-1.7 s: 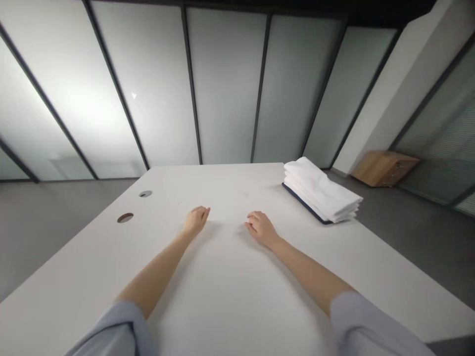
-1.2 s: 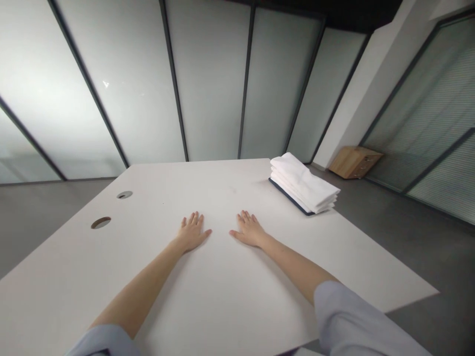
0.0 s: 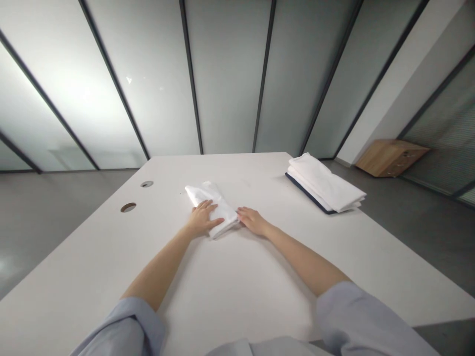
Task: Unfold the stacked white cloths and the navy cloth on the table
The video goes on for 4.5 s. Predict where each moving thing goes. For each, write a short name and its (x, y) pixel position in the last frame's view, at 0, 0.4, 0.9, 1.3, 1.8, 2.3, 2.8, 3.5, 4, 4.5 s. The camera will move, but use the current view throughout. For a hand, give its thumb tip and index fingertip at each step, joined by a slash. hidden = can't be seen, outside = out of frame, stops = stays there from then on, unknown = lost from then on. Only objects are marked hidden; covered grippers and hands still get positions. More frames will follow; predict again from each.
white cloth: (213, 207) (214, 202) (230, 204) (216, 200) (218, 202) (226, 210) (213, 209) (219, 208) (218, 214) (215, 199)
left hand: (221, 219)/(218, 206) (224, 219)/(219, 214) (225, 218)/(228, 218) unknown
right hand: (238, 215)/(234, 212) (239, 216)/(236, 219) (255, 203)/(252, 207) (245, 212)/(242, 210) (248, 210)/(244, 208) (253, 203)/(255, 211) (236, 220)/(238, 209) (250, 205)/(249, 205) (239, 214)/(234, 209) (260, 206)/(265, 203)

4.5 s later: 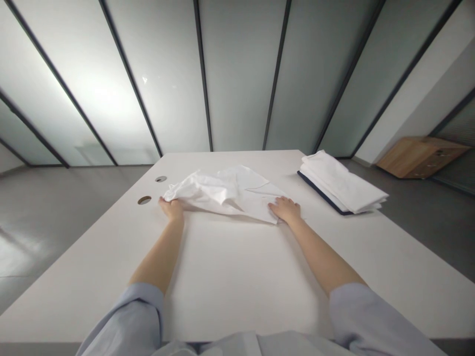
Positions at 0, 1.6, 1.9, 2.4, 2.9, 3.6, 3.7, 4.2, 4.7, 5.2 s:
white cloth: (225, 195) (161, 212) (145, 216) stops
white cloth: (343, 180) (343, 180) (343, 180) (337, 178) (327, 166) (226, 197) (226, 197) (243, 214) (248, 213) (251, 200)
left hand: (173, 197)/(164, 190) (190, 206)/(185, 195) (182, 201)/(177, 196) (220, 207)/(222, 199) (226, 206)/(228, 202) (241, 213)/(236, 203) (236, 208)/(235, 205) (209, 197)/(208, 193) (243, 248)/(247, 219) (234, 206)/(237, 213)
right hand: (270, 204)/(275, 201) (256, 205)/(255, 211) (262, 200)/(259, 207) (329, 178)/(337, 173) (328, 173)/(326, 177) (252, 212)/(249, 208) (255, 207)/(252, 206) (259, 207)/(257, 203) (272, 201)/(274, 195) (283, 194)/(282, 190)

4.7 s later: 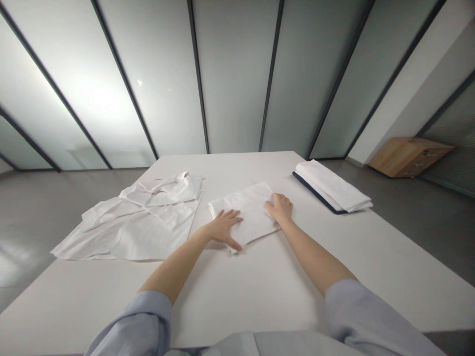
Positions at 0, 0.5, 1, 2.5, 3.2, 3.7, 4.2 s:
white cloth: (245, 215) (247, 202) (229, 208) (238, 216) (242, 210) (247, 203) (250, 201)
left hand: (240, 250)/(244, 221) (230, 208)/(234, 215) (197, 191)/(190, 187) (217, 203)/(217, 196) (218, 200)/(217, 192) (206, 199)/(210, 199) (232, 212)/(221, 193)
right hand: (268, 202)/(270, 196) (278, 195)/(278, 192) (257, 208)/(256, 205) unknown

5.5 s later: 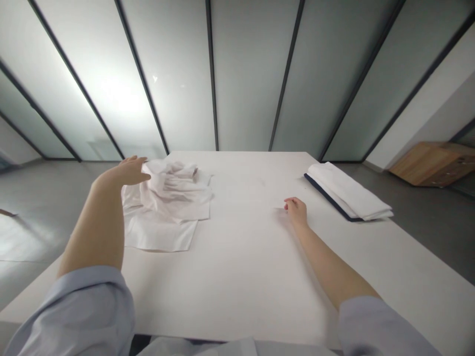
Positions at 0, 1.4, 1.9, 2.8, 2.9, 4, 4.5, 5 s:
white cloth: (349, 190) (317, 179) (241, 197) (242, 207) (243, 213) (254, 209) (251, 200) (237, 206)
right hand: (288, 202)/(284, 203) (315, 187)/(316, 191) (253, 209)/(251, 210) (260, 206)/(258, 204) (258, 208)/(257, 205) (286, 198)/(282, 198) (294, 194)/(291, 195) (260, 211)/(259, 205)

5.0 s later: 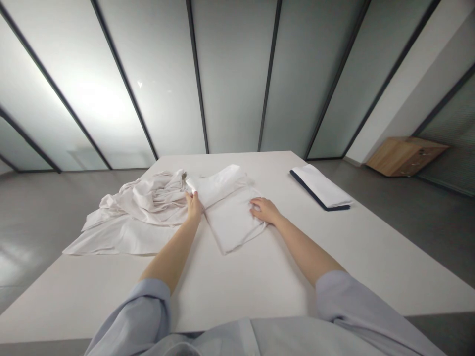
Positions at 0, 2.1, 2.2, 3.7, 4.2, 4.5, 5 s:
white cloth: (229, 206) (236, 204) (238, 204) hidden (152, 195) stops
left hand: (198, 192)/(194, 187) (214, 197)/(207, 187) (225, 210)/(218, 191) unknown
right hand: (251, 209)/(249, 204) (266, 203)/(273, 195) (261, 203)/(265, 195) (270, 193)/(268, 201) (268, 195)/(267, 202) (275, 192)/(273, 194) (319, 194)/(320, 195)

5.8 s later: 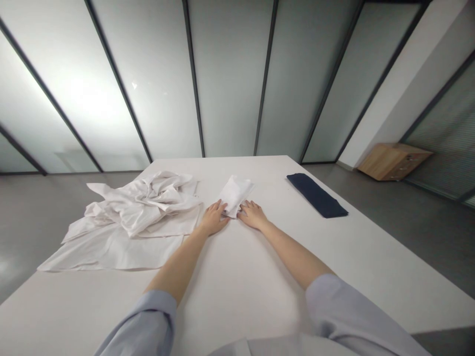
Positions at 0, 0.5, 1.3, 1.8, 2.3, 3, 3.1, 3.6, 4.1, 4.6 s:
white cloth: (235, 195) (231, 203) (226, 199) (237, 204) (231, 211) (237, 208) (236, 208) (232, 212) (231, 205) (239, 208)
left hand: (228, 218)/(227, 204) (207, 199)/(212, 198) (225, 220)/(228, 213) (219, 204)/(230, 205) (208, 201)/(201, 190) (221, 211)/(223, 207) (226, 214)/(228, 202) (223, 212)/(228, 207) (204, 201)/(201, 192) (231, 223)/(228, 204)
right hand: (237, 215)/(238, 208) (248, 203)/(247, 199) (256, 202)/(253, 203) (257, 199)/(259, 207) (240, 217)/(241, 207) (257, 204)/(257, 204) (249, 204)/(246, 203) (245, 209)/(238, 207) (263, 200)/(271, 199) (252, 208)/(250, 208)

